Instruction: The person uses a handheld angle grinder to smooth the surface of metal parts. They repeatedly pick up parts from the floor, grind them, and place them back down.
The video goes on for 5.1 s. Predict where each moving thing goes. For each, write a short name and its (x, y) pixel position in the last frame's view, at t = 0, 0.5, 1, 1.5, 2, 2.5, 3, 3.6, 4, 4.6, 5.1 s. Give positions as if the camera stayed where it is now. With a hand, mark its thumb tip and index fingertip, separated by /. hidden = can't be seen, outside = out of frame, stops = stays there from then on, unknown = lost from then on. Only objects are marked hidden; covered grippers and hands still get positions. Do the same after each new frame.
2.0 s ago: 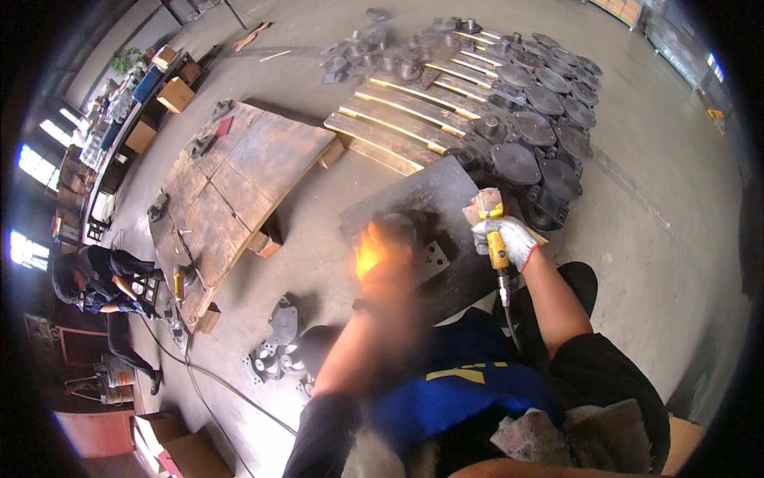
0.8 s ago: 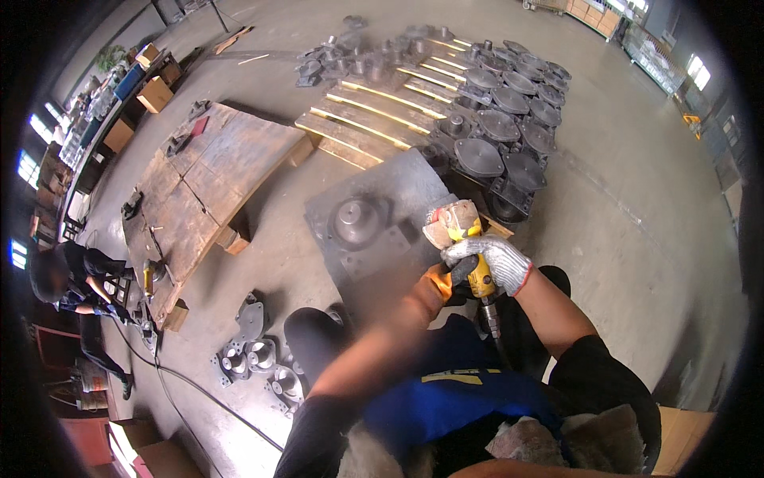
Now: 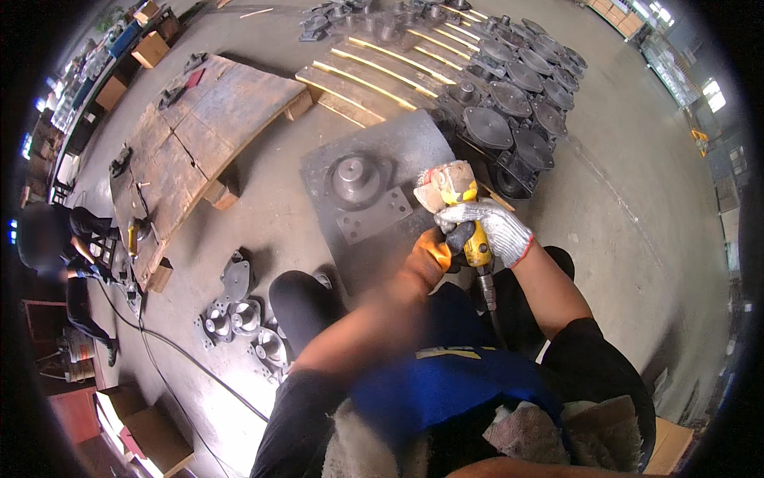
yellow pneumatic angle grinder: (464, 215) (470, 208) (473, 209) (417, 223) (401, 220) (397, 226) (402, 236) (445, 213) (442, 209) (429, 216) (426, 222)
left hand: (467, 247)/(466, 228) (482, 243)/(475, 225) (481, 232)/(472, 223) (428, 253)/(426, 251) (418, 256)/(415, 252) (420, 260)/(420, 253) (430, 267)/(428, 255) (457, 249)/(453, 247) (446, 249)/(446, 243) stops
right hand: (452, 213)/(446, 215) (461, 206)/(454, 209) (461, 203)/(455, 205) (404, 222)/(392, 227) (385, 222)/(381, 224) (382, 233)/(379, 237) (389, 246)/(385, 252) (425, 214)/(414, 220) (428, 206)/(418, 210) (414, 215)/(406, 222) (409, 226)/(405, 231)

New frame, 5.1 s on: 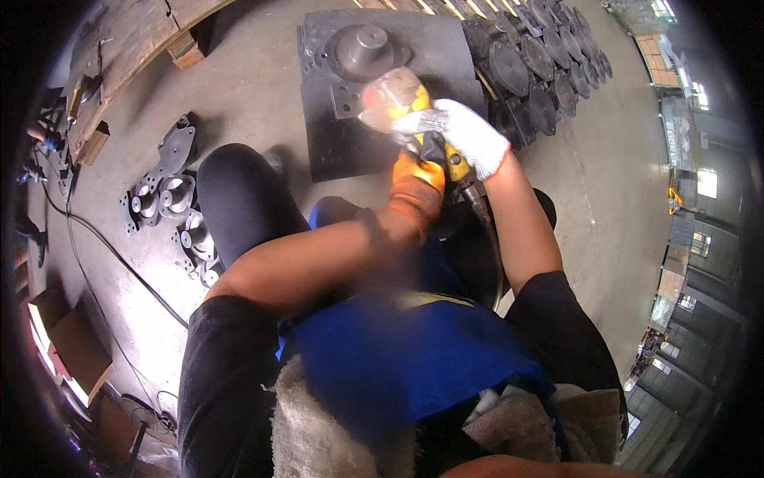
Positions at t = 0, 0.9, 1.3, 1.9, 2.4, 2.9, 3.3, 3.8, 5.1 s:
yellow pneumatic angle grinder: (425, 124) (408, 126) (401, 126) (419, 134) (474, 137) (450, 132) (455, 133) (461, 127) (465, 134)
left hand: (432, 158)/(425, 156) (419, 162)/(410, 157) (397, 155)/(398, 146) (426, 166)/(419, 162) (475, 187)/(471, 178) (445, 176)/(440, 165) (446, 181)/(441, 169) (462, 166)/(453, 159) (466, 174)/(450, 170)
right hand: (416, 119)/(405, 123) (403, 130)/(395, 130) (391, 134)/(383, 135) (410, 130)/(401, 132) (457, 136)/(448, 130) (436, 125)/(426, 126) (441, 127)/(430, 129) (449, 114)/(434, 116) (448, 141)/(442, 135)

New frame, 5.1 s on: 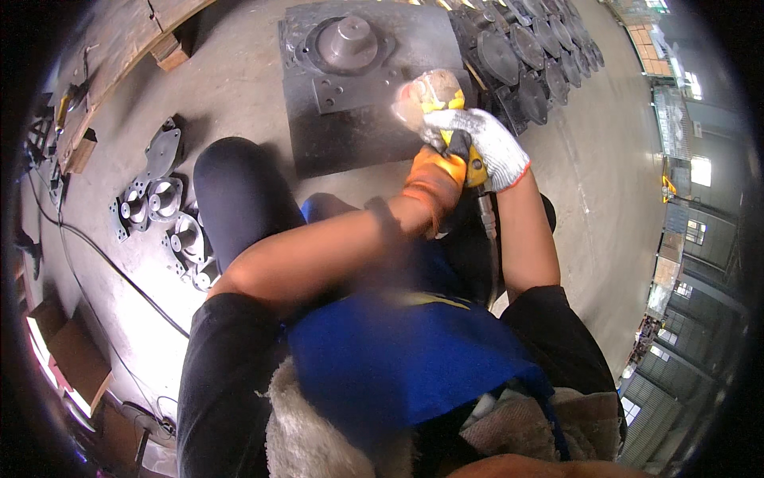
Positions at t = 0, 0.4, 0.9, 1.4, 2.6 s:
yellow pneumatic angle grinder: (454, 125) (462, 134) (453, 121) (443, 123) (396, 116)
left hand: (456, 167)/(439, 163) (464, 168)/(446, 164) (456, 163)/(437, 156) (443, 161)/(432, 153) (405, 153)/(402, 149)
right hand: (436, 133)/(429, 127) (446, 137)/(435, 131) (440, 115)/(426, 114) (432, 123)/(421, 117) (388, 117)/(374, 124)

